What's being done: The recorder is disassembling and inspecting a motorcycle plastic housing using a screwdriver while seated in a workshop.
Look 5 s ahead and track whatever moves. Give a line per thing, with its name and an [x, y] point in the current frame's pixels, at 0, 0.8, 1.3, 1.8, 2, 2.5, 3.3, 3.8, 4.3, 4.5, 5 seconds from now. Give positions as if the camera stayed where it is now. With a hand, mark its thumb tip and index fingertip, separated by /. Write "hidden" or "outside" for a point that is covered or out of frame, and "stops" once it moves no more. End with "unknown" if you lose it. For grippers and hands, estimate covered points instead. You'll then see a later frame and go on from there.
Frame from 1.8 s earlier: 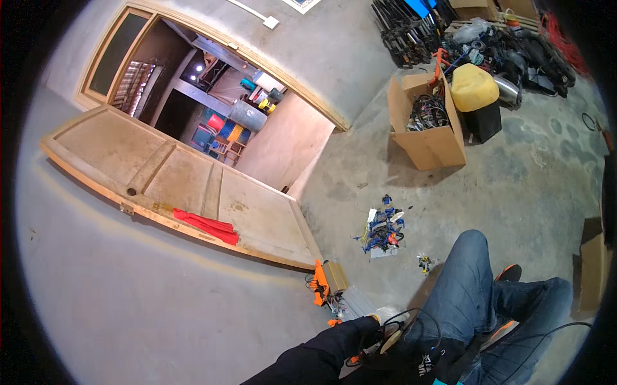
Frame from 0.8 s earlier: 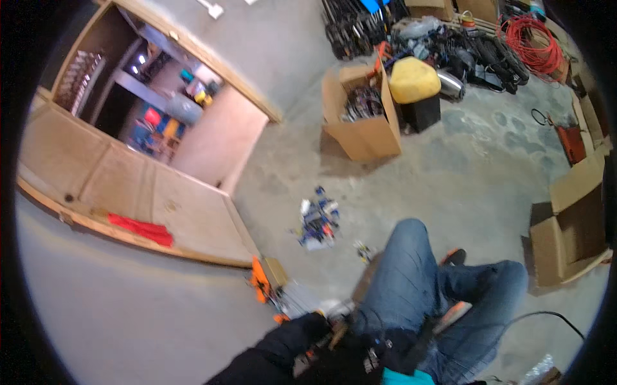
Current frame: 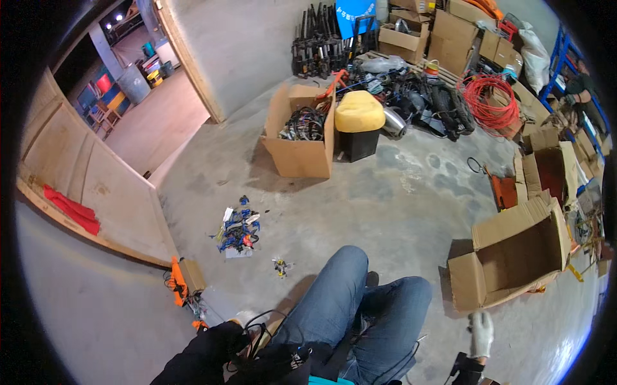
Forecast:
left hand: [264, 323]/[263, 317] [234, 313]/[229, 314] [213, 297]/[218, 301] [173, 314]/[178, 315] [171, 320]/[173, 319] [212, 337]/[215, 339] [225, 337]/[222, 339] [190, 321]/[186, 324] [200, 304]/[200, 306] [206, 298]/[202, 297] [202, 287]/[205, 283]
right hand: [477, 313]/[473, 316] [394, 345]/[390, 351] [420, 330]/[414, 330] [460, 319]/[460, 325] [473, 325]/[472, 328] [474, 341]/[473, 346] [487, 338]/[488, 342] [470, 342]/[472, 344] [459, 355]/[463, 354] [464, 354]/[468, 355] [449, 322]/[452, 323]

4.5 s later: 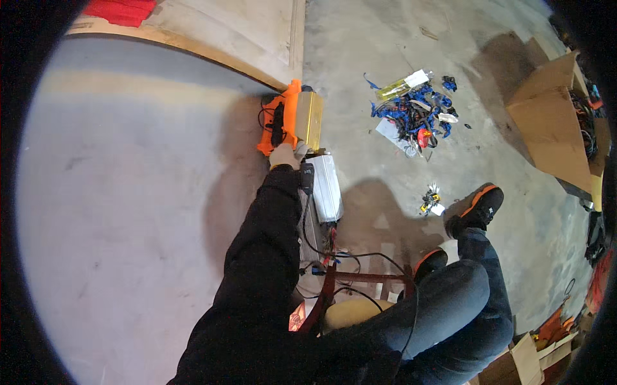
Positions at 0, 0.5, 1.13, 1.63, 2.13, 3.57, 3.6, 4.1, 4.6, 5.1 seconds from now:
large orange plastic panel with tail light and cable: [281, 118] [281, 115] [295, 118] [361, 121] [357, 125] [336, 126] [333, 128] [513, 239] [512, 321] [510, 310]
left hand: [298, 158]/[293, 150] [302, 141]/[310, 137] [273, 163]/[271, 166] [362, 137]/[328, 119] [361, 130]/[335, 130] [304, 144]/[307, 123] [306, 149]/[314, 121] [470, 251]/[492, 229] [483, 328]/[513, 304] [461, 317]/[459, 306]
right hand: outside [454, 378]/[453, 378] [474, 366]/[472, 367] [466, 376]/[462, 378] [450, 381]/[445, 383] [468, 363]/[462, 364] [472, 360]/[466, 361] [551, 355]/[559, 336] [517, 363]/[531, 317] [513, 349]/[525, 319]

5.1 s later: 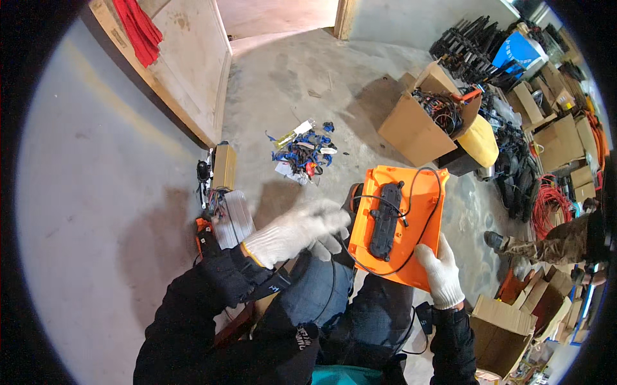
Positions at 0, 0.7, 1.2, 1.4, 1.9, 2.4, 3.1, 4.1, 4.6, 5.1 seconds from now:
large orange plastic panel with tail light and cable: [398, 226] [381, 245] [379, 253] [377, 255] [377, 256] [384, 232] [412, 231] [396, 186] [217, 176] [215, 169]
left hand: [340, 213]/[344, 220] [364, 207]/[371, 210] [407, 221]/[399, 208] [394, 232]/[397, 213] [386, 220]/[390, 213] [420, 278]/[422, 266] [377, 209]/[367, 182] [374, 226]/[377, 217] [214, 191]/[216, 187] [208, 186]/[210, 192]
right hand: [422, 248]/[421, 231] [406, 267]/[408, 242] [403, 269]/[404, 243] [402, 268]/[401, 244] [404, 272]/[401, 248] [407, 272]/[415, 251] [432, 252]/[428, 234] [428, 211]/[422, 191] [437, 214]/[435, 209] [435, 252]/[434, 253]

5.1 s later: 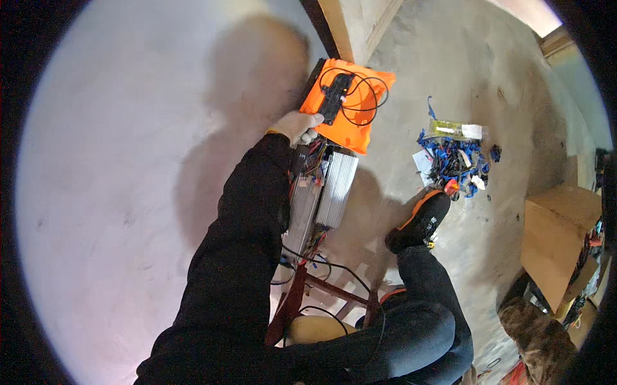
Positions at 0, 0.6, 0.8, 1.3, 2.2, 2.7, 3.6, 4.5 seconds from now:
white and black lamp housing with short cable: hidden hidden hidden hidden [279, 140] [267, 153] outside outside
left hand: [321, 117]/[319, 126] [306, 118]/[306, 125] [294, 128]/[292, 126] [303, 144]/[298, 141] [273, 145]/[268, 143] [222, 173]/[240, 170] outside outside
right hand: [469, 366]/[468, 362] [461, 367]/[460, 364] [458, 372]/[459, 366] [452, 368]/[452, 363] [445, 380]/[445, 376] outside outside outside

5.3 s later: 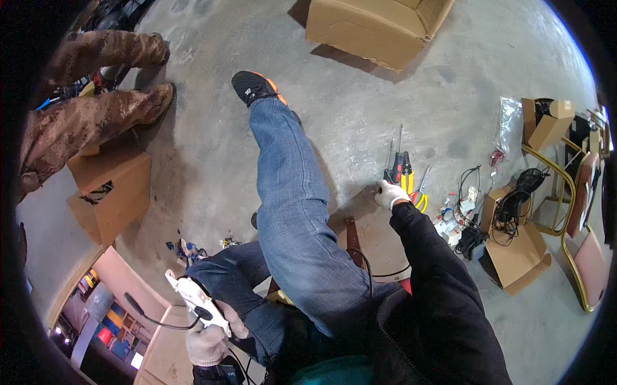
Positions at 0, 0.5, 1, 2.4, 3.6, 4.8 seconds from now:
white and black lamp housing with short cable: [200, 304] [200, 302] [209, 312] outside outside [254, 287]
long screwdriver with dark handle: [398, 159] [396, 155] [406, 160] [452, 372] outside [268, 288]
left hand: [221, 329]/[222, 308] [213, 323]/[215, 297] [221, 332]/[216, 301] outside/[198, 382] outside/[210, 377] [238, 233]/[246, 233]
right hand: [376, 194]/[379, 185] [391, 176]/[390, 168] [397, 177]/[401, 174] outside/[471, 374] outside [272, 300]/[264, 279]

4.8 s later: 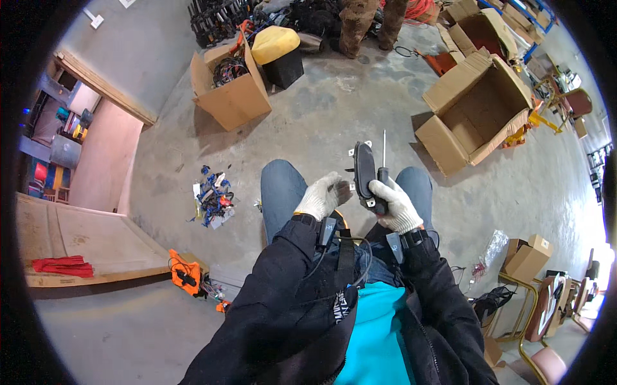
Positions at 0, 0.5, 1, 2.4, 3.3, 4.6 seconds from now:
white and black lamp housing with short cable: [364, 175] [348, 182] [348, 185] [356, 199] [351, 200] [320, 185]
long screwdriver with dark handle: [384, 171] [367, 176] [362, 183] [369, 178] stops
left hand: [334, 173]/[339, 177] [326, 162]/[350, 161] [332, 169]/[350, 167] [330, 170]/[338, 178] [343, 174]/[363, 186] [307, 162]/[328, 172]
right hand: [373, 185]/[369, 178] [357, 193]/[353, 184] [354, 201]/[355, 192] [360, 194]/[361, 188] [357, 195]/[356, 190] [391, 177]/[386, 174]

